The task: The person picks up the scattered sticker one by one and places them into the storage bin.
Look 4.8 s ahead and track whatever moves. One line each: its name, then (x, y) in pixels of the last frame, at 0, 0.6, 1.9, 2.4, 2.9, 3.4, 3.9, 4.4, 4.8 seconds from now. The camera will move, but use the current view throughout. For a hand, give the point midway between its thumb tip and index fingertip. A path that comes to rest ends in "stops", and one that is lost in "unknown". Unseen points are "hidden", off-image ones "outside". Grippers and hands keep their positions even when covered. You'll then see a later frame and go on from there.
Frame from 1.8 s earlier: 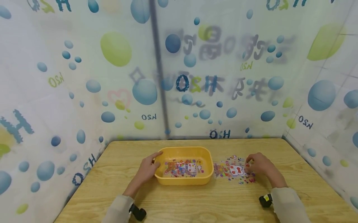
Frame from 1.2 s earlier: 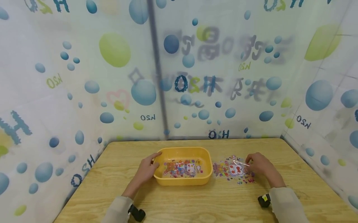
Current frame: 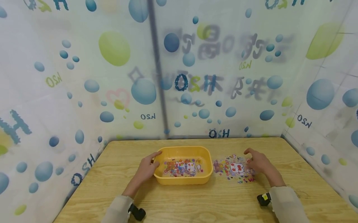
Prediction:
clear sticker sheet with white and red cartoon character: (232, 167) (232, 166) (233, 162) (234, 158) (234, 153) (234, 149) (232, 148) (228, 148) (223, 150)
right hand: (243, 160) (244, 162) (244, 154) (245, 150) (245, 146) (247, 143) (245, 142) (241, 143) (236, 144)

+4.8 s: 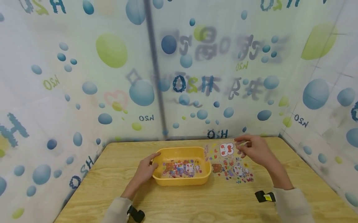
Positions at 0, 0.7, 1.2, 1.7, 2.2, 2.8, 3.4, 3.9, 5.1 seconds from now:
clear sticker sheet with white and red cartoon character: (221, 150) (206, 149) (195, 152) (185, 154) (176, 159) (176, 162) (177, 165) (178, 166) (180, 167)
right hand: (234, 144) (217, 143) (203, 144) (190, 145) (178, 149) (178, 150) (183, 157) (187, 159) (191, 167)

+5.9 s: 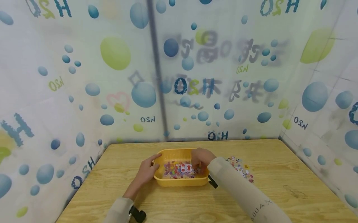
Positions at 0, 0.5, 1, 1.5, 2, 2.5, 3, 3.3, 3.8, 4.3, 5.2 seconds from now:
right hand: (192, 168) (190, 168) (190, 165) (193, 156) (211, 157) (227, 164) (236, 163) (239, 166) (238, 168) stops

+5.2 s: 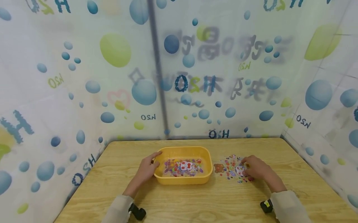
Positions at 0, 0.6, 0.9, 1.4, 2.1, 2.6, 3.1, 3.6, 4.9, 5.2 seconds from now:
clear sticker sheet with brown bear and white bunny: (233, 169) (234, 169) (234, 168) (235, 170) (236, 170) (237, 168) (239, 165) (241, 163) (242, 156) (242, 155)
right hand: (239, 168) (242, 170) (242, 170) (244, 170) (245, 170) (247, 165) (248, 161) (249, 159) (251, 153) (250, 152)

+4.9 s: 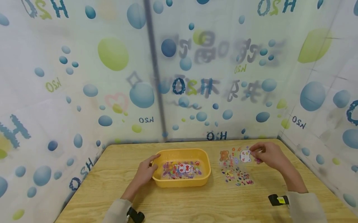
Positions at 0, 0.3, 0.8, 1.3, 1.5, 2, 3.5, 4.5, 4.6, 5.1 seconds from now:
clear sticker sheet with brown bear and white bunny: (239, 157) (239, 156) (236, 155) (232, 155) (230, 156) (231, 152) (200, 149) (177, 159) (175, 160) (178, 165)
right hand: (248, 153) (247, 153) (245, 151) (241, 152) (239, 152) (241, 148) (205, 144) (178, 151) stops

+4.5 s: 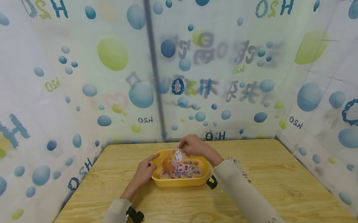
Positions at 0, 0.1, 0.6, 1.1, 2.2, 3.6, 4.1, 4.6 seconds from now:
clear sticker sheet with brown bear and white bunny: (176, 159) (174, 160) (177, 164) (179, 166) stops
right hand: (177, 151) (177, 151) (177, 152) (184, 155) (188, 156) (189, 164) (188, 165) (187, 162)

